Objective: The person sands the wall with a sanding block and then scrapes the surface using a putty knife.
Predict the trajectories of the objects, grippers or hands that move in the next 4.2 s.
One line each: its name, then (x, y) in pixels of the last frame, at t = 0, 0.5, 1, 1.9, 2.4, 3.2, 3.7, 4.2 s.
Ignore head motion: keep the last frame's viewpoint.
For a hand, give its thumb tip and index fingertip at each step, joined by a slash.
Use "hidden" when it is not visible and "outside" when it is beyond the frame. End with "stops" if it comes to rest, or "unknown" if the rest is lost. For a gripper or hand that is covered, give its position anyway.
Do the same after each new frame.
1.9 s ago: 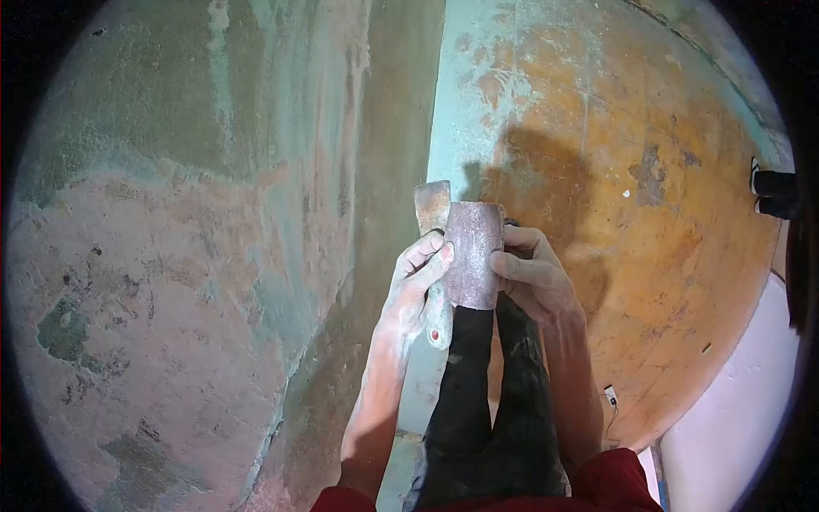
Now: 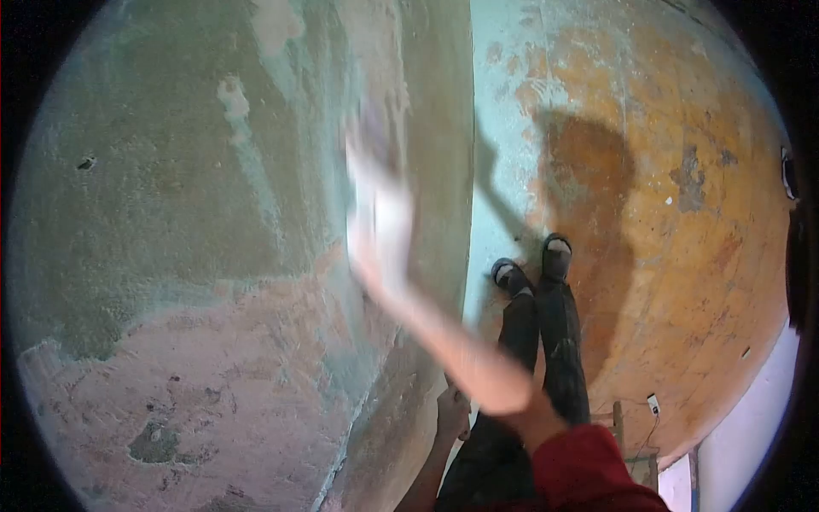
purple-grey sandpaper block: (375, 133) (381, 244) (395, 108) (376, 242) (385, 64) (408, 54) (412, 19) (387, 78)
right hand: (353, 178)/(364, 127) (363, 254)/(374, 203) (350, 196)/(370, 132) (323, 302)/(345, 194) (321, 162)/(364, 76) (343, 106)/(389, 69) (343, 34)/(394, 15) (312, 138)/(371, 56)

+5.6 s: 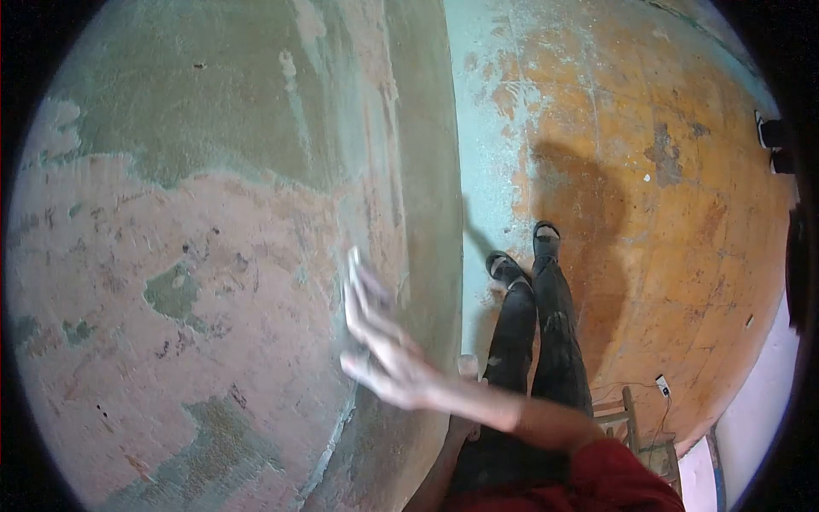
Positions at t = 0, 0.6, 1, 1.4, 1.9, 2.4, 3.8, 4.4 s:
purple-grey sandpaper block: (375, 284) (479, 296) (508, 366) (493, 381) (421, 410) (391, 395) (389, 382) (388, 379)
putty knife with pale green handle: (468, 380) (460, 373) (491, 353) (469, 369) (409, 383) (399, 383) (400, 378) (399, 374)
left hand: (478, 380)/(481, 394) (470, 364)/(479, 369) (494, 346)/(507, 349) (465, 364)/(480, 364) (401, 391)/(406, 369) (404, 374)/(406, 362) (400, 364)/(404, 353) (398, 363)/(405, 353)
right hand: (340, 360)/(352, 281) (481, 301)/(478, 296) (510, 367)/(510, 341) (497, 391)/(494, 355) (436, 404)/(425, 378) (428, 406)/(422, 380) (427, 400)/(420, 376) (426, 399)/(419, 375)

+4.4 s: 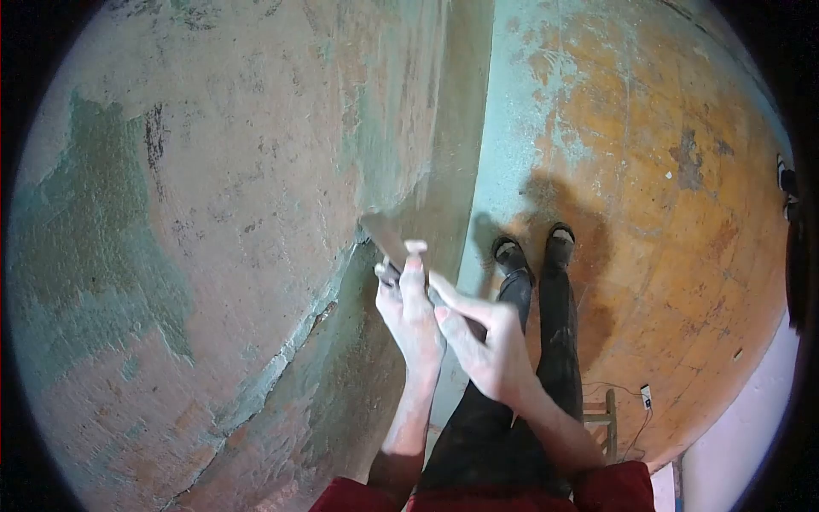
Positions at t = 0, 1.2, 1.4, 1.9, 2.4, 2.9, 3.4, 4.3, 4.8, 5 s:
purple-grey sandpaper block: (390, 275) (396, 259) (392, 263) (399, 219) (408, 211) (392, 243) (390, 206) (384, 166) (384, 114) (385, 130)
putty knife with pale green handle: (409, 266) (415, 252) (412, 255) (418, 211) (433, 198) (412, 228) (409, 188) (406, 144) (409, 98) (408, 113)
left hand: (409, 252)/(420, 243) (417, 246)/(427, 231) (414, 241)/(429, 227) (422, 203)/(436, 197) (428, 197)/(441, 185) (413, 218)/(426, 201) (412, 177)/(427, 166) (410, 138)/(426, 134) (410, 93)/(433, 102) (415, 93)/(434, 107)
right hand: (445, 304)/(437, 273) (450, 300)/(441, 270) (447, 295)/(441, 266) (459, 255)/(450, 225) (477, 245)/(466, 217) (452, 271)/(444, 235) (455, 240)/(441, 202) (460, 198)/(444, 163) (461, 151)/(446, 125) (465, 144)/(450, 116)

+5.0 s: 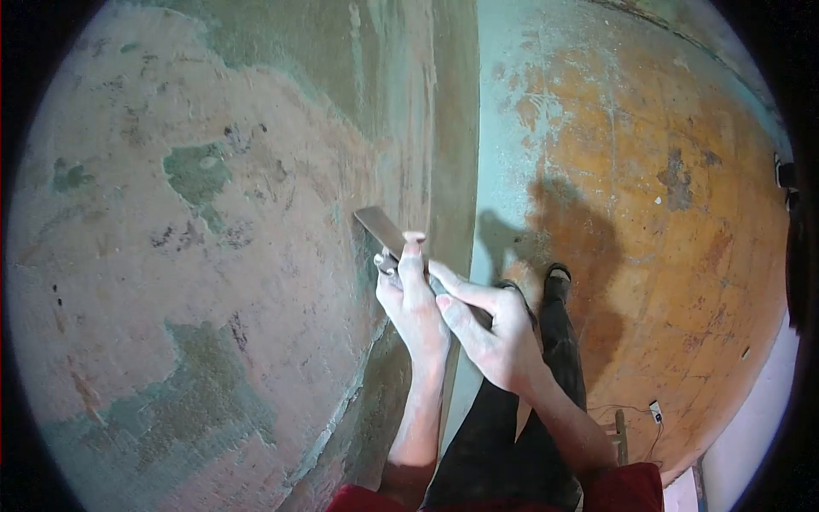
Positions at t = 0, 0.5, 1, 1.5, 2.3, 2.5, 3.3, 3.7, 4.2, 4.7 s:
purple-grey sandpaper block: (388, 266) (389, 166) (390, 197) (387, 197) (387, 167) (389, 135) (380, 128) (381, 149) (377, 91) (374, 61)
putty knife with pale green handle: (404, 255) (409, 149) (405, 180) (403, 180) (404, 156) (407, 124) (404, 122) (407, 140) (403, 85) (397, 50)
left hand: (408, 234)/(424, 239) (411, 151)/(425, 156) (408, 174)/(425, 168) (408, 169)/(427, 165) (418, 144)/(416, 131) (421, 132)/(422, 121) (415, 130)/(419, 113) (428, 144)/(428, 120) (416, 97)/(423, 82) (407, 55)/(413, 45)
right hand: (447, 287)/(437, 254) (456, 195)/(442, 178) (455, 218)/(439, 191) (453, 214)/(439, 189) (451, 191)/(438, 162) (454, 174)/(438, 148) (451, 168)/(436, 143) (462, 173)/(446, 149) (453, 138)/(438, 116) (449, 80)/(436, 63)

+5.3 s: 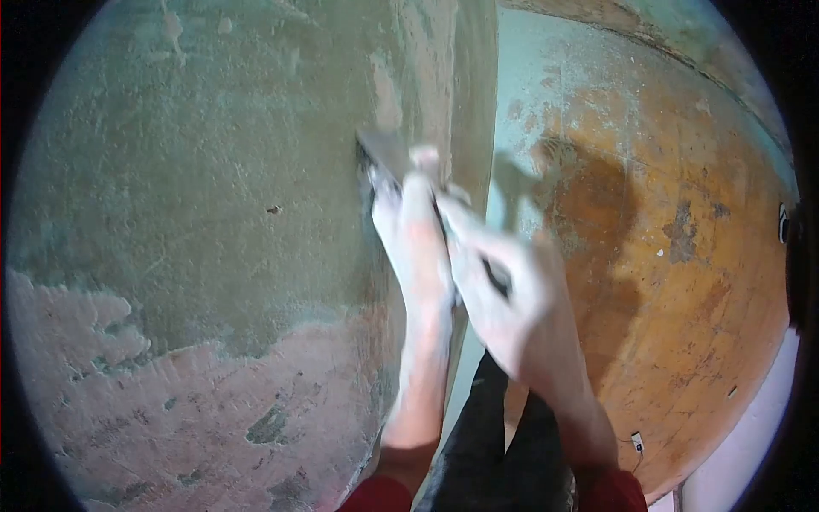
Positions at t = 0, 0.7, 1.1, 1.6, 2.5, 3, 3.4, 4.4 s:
putty knife with pale green handle: (407, 180) (521, 312) hidden hidden hidden hidden hidden hidden
left hand: (423, 177)/(427, 169) (502, 328)/(502, 330) (503, 392)/(494, 391) (472, 377)/(461, 382) (520, 192)/(522, 203) unknown
right hand: (463, 254)/(451, 212) (539, 336)/(533, 316) (623, 421)/(624, 421) (677, 402)/(676, 400) (703, 30)/(701, 34) unknown

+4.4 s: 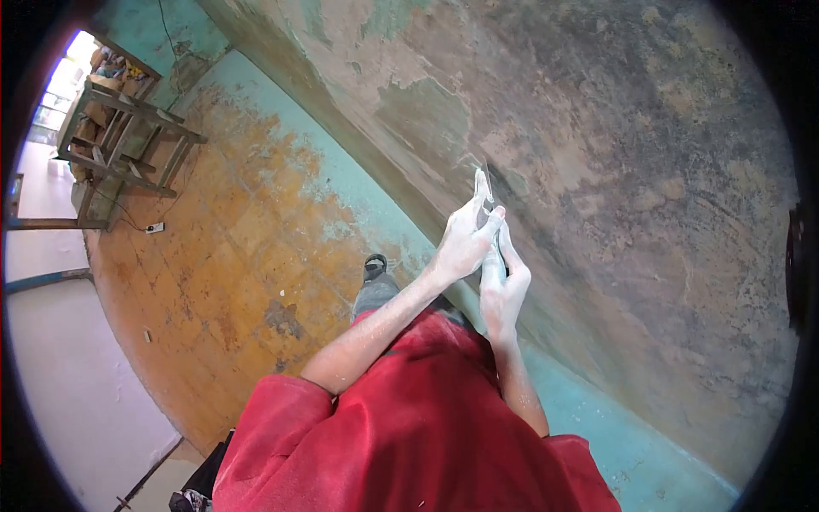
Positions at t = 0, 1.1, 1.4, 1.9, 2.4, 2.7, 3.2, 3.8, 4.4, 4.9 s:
putty knife with pale green handle: (493, 214) (494, 221) (501, 223) (483, 205) (469, 190) (483, 184) (476, 173) (479, 173) (462, 141) (448, 115)
left hand: (503, 218)/(486, 178) (499, 212)/(493, 217) (501, 213)/(497, 217) (488, 193)/(482, 198) (471, 183)/(465, 157) (483, 187)/(470, 147) (474, 177)/(464, 140) (481, 181)/(469, 129) (459, 143)/(454, 108) (450, 117)/(431, 77)
right hand: (497, 254)/(505, 228) (490, 255)/(499, 230) (487, 252)/(500, 225) (475, 234)/(484, 207) (463, 224)/(475, 197) (474, 221)/(484, 195) (460, 210)/(475, 189) (470, 215)/(486, 189) (444, 186)/(466, 160) (444, 168)/(463, 141)

